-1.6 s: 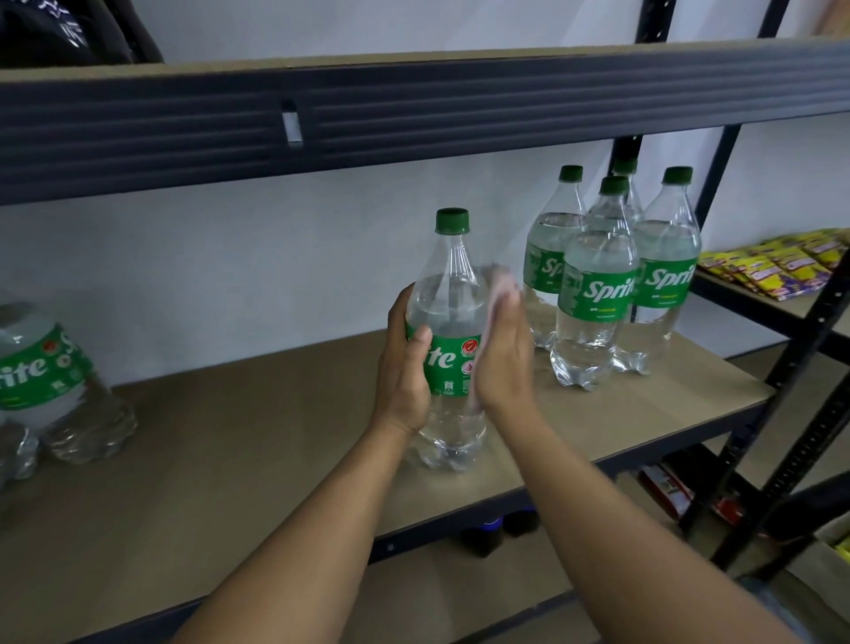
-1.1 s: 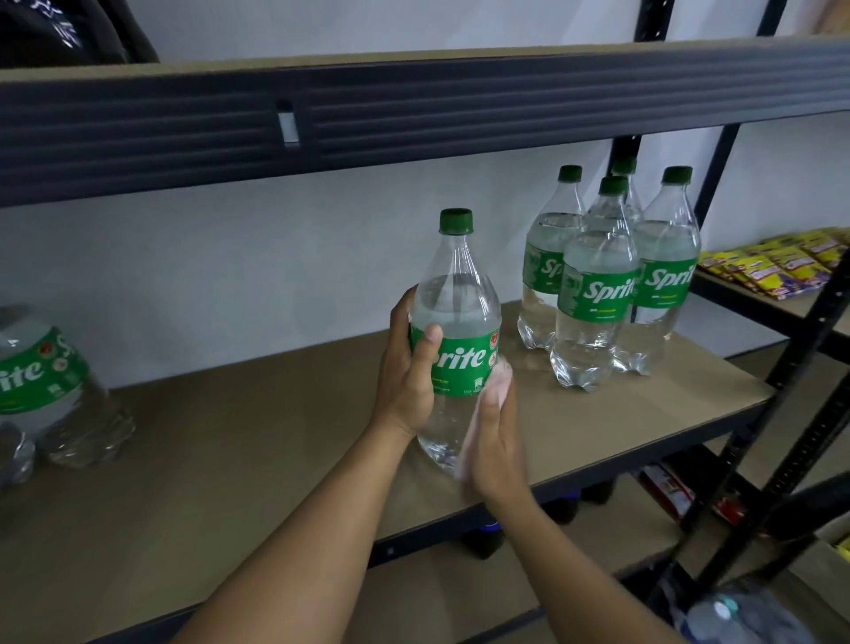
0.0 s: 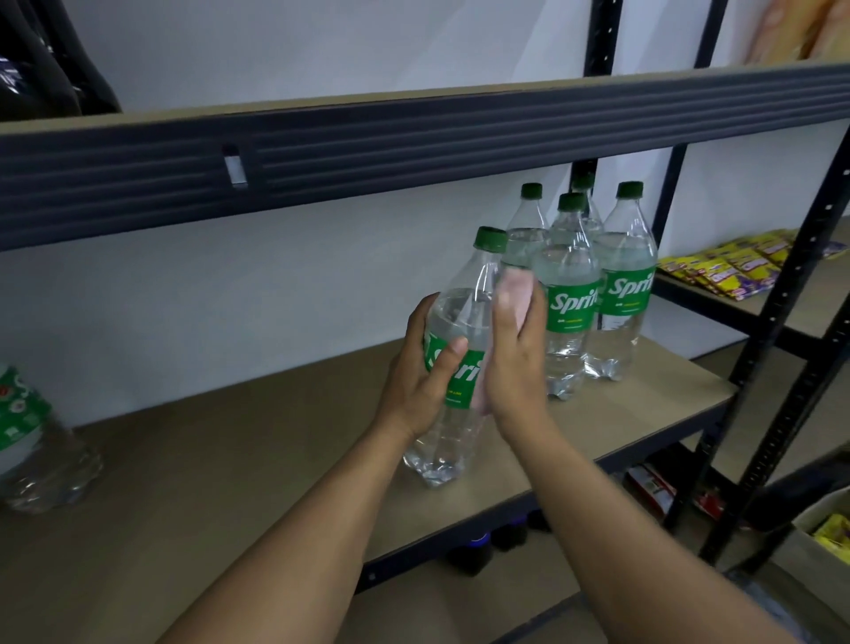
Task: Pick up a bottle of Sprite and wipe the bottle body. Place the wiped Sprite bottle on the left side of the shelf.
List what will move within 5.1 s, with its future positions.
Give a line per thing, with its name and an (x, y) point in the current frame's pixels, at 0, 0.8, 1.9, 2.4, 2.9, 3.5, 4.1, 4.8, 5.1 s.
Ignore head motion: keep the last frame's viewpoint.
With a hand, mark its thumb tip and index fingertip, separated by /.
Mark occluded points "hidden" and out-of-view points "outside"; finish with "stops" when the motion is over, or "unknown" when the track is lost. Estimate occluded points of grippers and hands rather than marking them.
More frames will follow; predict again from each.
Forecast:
large clear Sprite bottle: (458, 364) (496, 365) (476, 363) (431, 367) (429, 369) (390, 375) (175, 436) outside outside
pink cloth: (510, 312) (541, 240) (529, 287) (474, 391) (488, 410) (507, 412) stops
left hand: (463, 334)/(444, 297) (501, 340)/(481, 299) (483, 330)/(461, 296) (428, 333)/(409, 301) (421, 340)/(399, 310) (386, 419)/(357, 370) (140, 501)/(143, 436) outside outside
right hand: (499, 300)/(518, 268) (521, 219)/(523, 216) (520, 270)/(532, 250) (472, 370)/(471, 343) (483, 366)/(479, 370) (422, 397)/(418, 377) (200, 480)/(248, 427) outside/(53, 482) outside/(45, 484)

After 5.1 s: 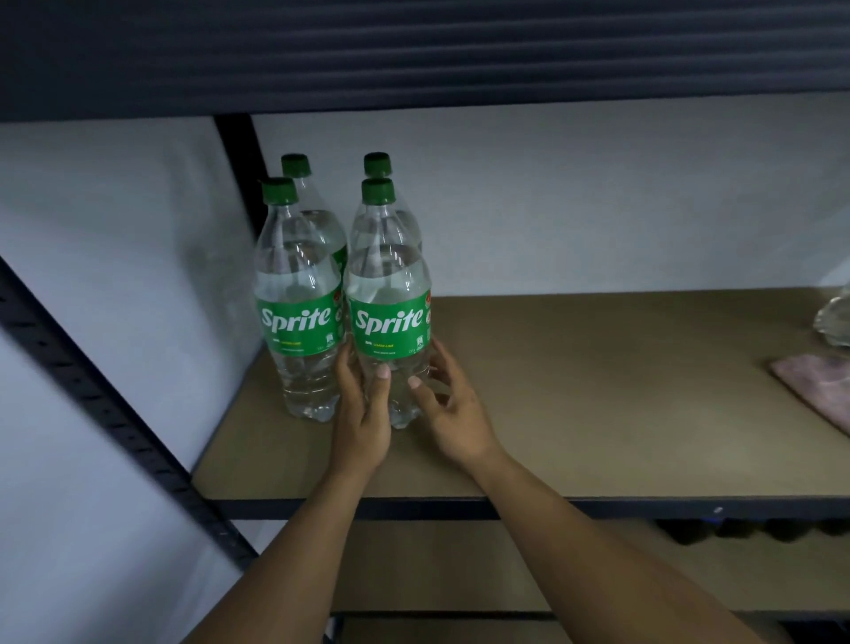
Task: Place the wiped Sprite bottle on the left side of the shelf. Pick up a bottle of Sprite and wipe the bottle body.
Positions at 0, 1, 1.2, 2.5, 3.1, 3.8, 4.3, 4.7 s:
large clear Sprite bottle: (389, 316) (588, 368) stops
large clear Sprite bottle: outside outside outside outside (841, 311) (844, 322) (828, 323) (841, 327)
pink cloth: (818, 385) (818, 385) (818, 385) (818, 385) (818, 385) (834, 373) outside outside
left hand: (381, 364)/(353, 333) (464, 354)/(454, 347) (618, 328)/(614, 316) outside outside outside outside/(826, 261) outside
right hand: (409, 379)/(432, 336) (498, 372)/(490, 363) (641, 330)/(627, 333) outside outside outside/(848, 373) outside outside

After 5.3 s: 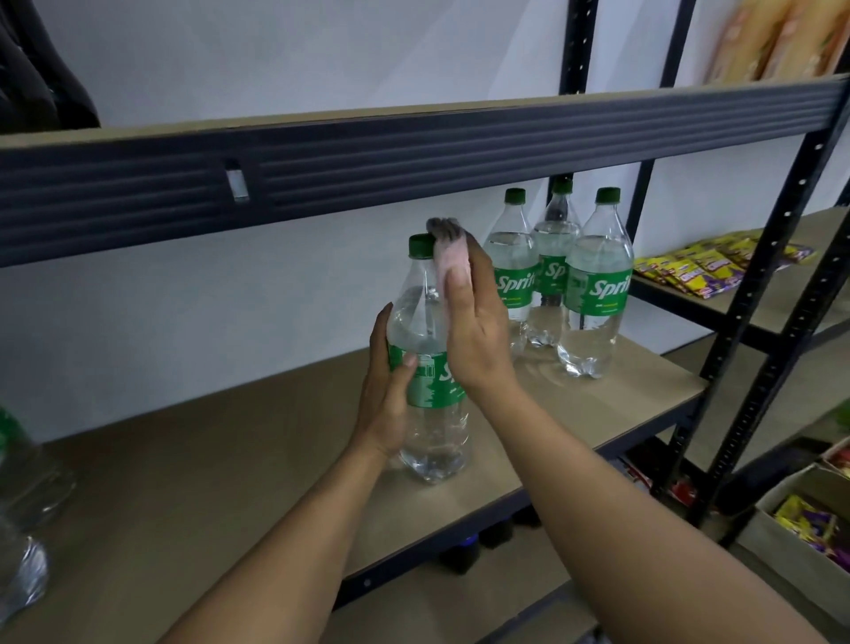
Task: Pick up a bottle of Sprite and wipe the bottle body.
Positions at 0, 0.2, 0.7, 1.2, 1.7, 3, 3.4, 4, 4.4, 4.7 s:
pink cloth: (452, 263) (475, 346) (462, 264) (483, 346) (478, 413) (483, 336) (478, 285) (480, 390) (476, 261) (487, 344)
left hand: (427, 350)/(394, 309) (432, 351)/(399, 307) (440, 342)/(401, 302) (432, 338)/(397, 302) (444, 345)/(398, 303) (434, 331)/(406, 303) (432, 332)/(405, 304) (442, 338)/(414, 302) (446, 340)/(401, 298) (438, 346)/(414, 309)
right hand: (460, 264)/(464, 232) (469, 335)/(473, 301) (464, 269)/(467, 238) (479, 343)/(473, 317) (478, 381)/(469, 355) (479, 323)/(473, 298) (476, 289)/(473, 263) (478, 367)/(475, 343) (474, 262)/(476, 235) (477, 332)/(475, 305)

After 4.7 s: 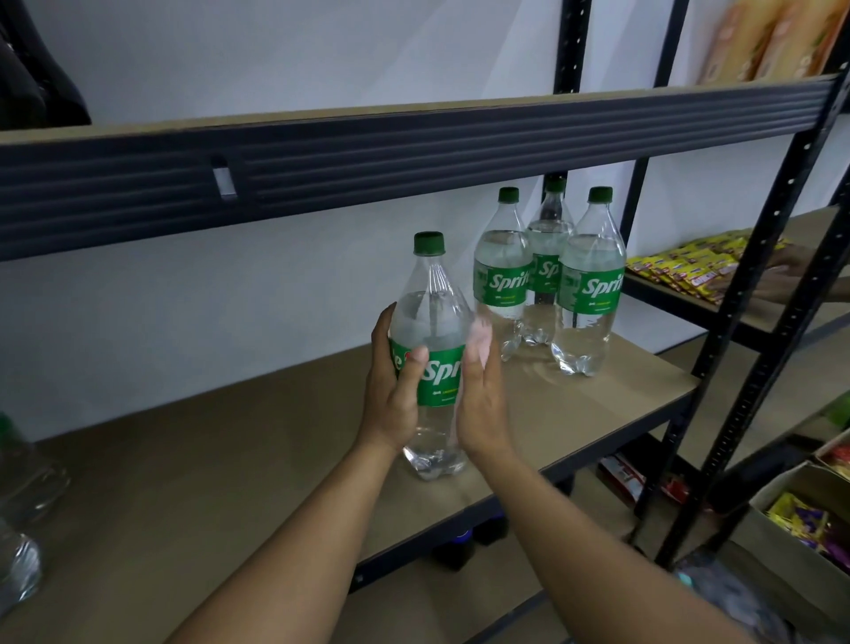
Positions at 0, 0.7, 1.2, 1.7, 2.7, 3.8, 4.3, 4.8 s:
pink cloth: (478, 343) (465, 303) (478, 397) (477, 351) (462, 289) (473, 404) (455, 255) (470, 405)
left hand: (429, 344)/(406, 308) (425, 338)/(400, 306) (422, 342)/(397, 312) (422, 336)/(398, 311) (412, 336)/(396, 311) (443, 342)/(406, 305) (430, 336)/(404, 306) (434, 338)/(402, 311)
right hand: (468, 330)/(467, 304) (460, 302)/(459, 272) (476, 391)/(469, 369) (471, 352)/(473, 323) (470, 283)/(463, 254) (477, 386)/(466, 363) (453, 255)/(450, 228) (477, 377)/(456, 353)

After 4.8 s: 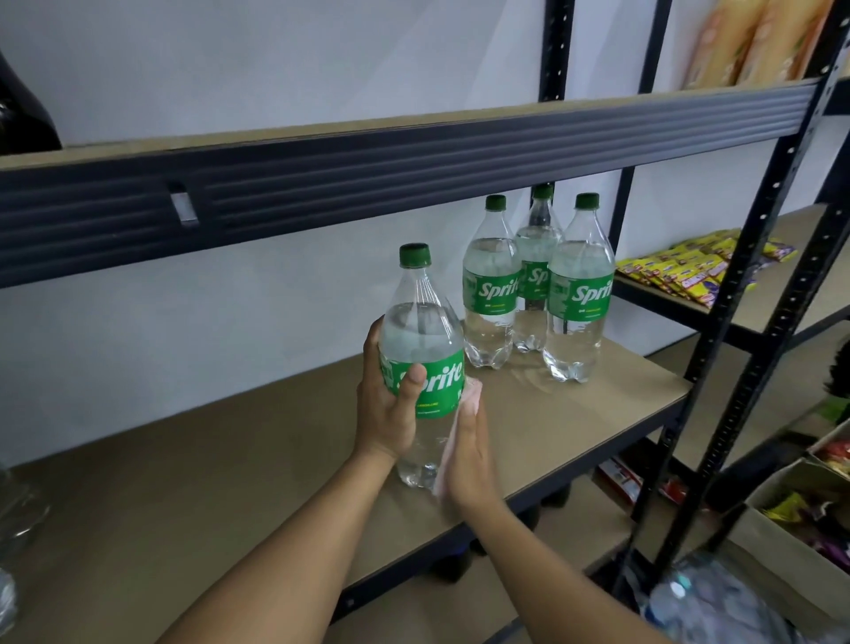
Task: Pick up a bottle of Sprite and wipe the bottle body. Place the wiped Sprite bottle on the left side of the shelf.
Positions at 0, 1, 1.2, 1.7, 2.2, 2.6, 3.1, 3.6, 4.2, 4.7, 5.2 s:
large clear Sprite bottle: (422, 374) (547, 390) (553, 389) (548, 385) (538, 385) (514, 386) (466, 376) (429, 375) (424, 368) (363, 384) (246, 415)
pink cloth: (461, 418) (618, 286) (620, 287) (613, 280) (604, 270) (588, 272) (522, 319) (468, 414) (477, 416) stops
left hand: (421, 352)/(390, 323) (564, 391)/(543, 316) (567, 386)/(547, 315) (565, 390)/(537, 315) (555, 390)/(526, 314) (534, 380)/(502, 315) (481, 362)/(453, 310) (429, 355)/(407, 323) (425, 407)/(404, 376) (375, 432)/(344, 386) (277, 459)/(241, 418)
right hand: (467, 389)/(446, 365) (619, 257)/(609, 265) (618, 262)/(610, 268) (606, 266)/(600, 266) (598, 259)/(593, 263) (580, 256)/(578, 263) (525, 306)/(518, 287) (474, 385)/(459, 365) (465, 384)/(459, 374) (392, 414)/(402, 384) (292, 447)/(308, 405)

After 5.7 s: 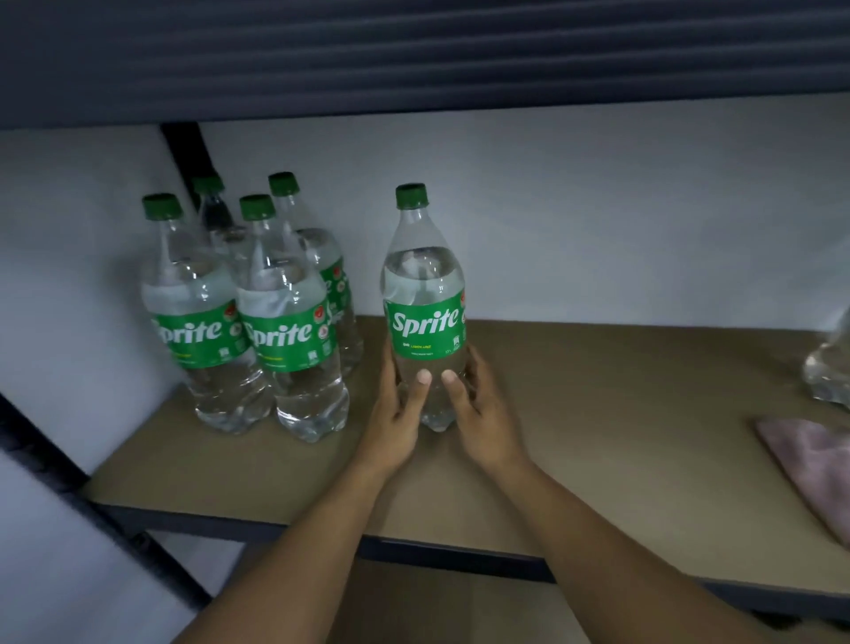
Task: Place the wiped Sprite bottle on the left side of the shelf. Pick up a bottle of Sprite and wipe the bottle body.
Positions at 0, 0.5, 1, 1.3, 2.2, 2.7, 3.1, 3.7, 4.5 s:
large clear Sprite bottle: (424, 316) (383, 295) (379, 290) (378, 288) (383, 302) stops
large clear Sprite bottle: (834, 356) (834, 356) (834, 356) (834, 356) (834, 356) (834, 356) (834, 356) outside (812, 327)
left hand: (429, 373)/(403, 333) (387, 345)/(356, 325) (384, 344)/(355, 327) (381, 343)/(356, 326) (401, 366)/(381, 355) (635, 355)/(645, 356) outside/(827, 289) outside (761, 327)/(716, 258)
right hand: (447, 369)/(460, 343) (408, 354)/(422, 325) (404, 350)/(417, 323) (401, 355)/(414, 321) (437, 378)/(445, 352) (708, 349)/(692, 355) outside outside (767, 345)/(783, 303)

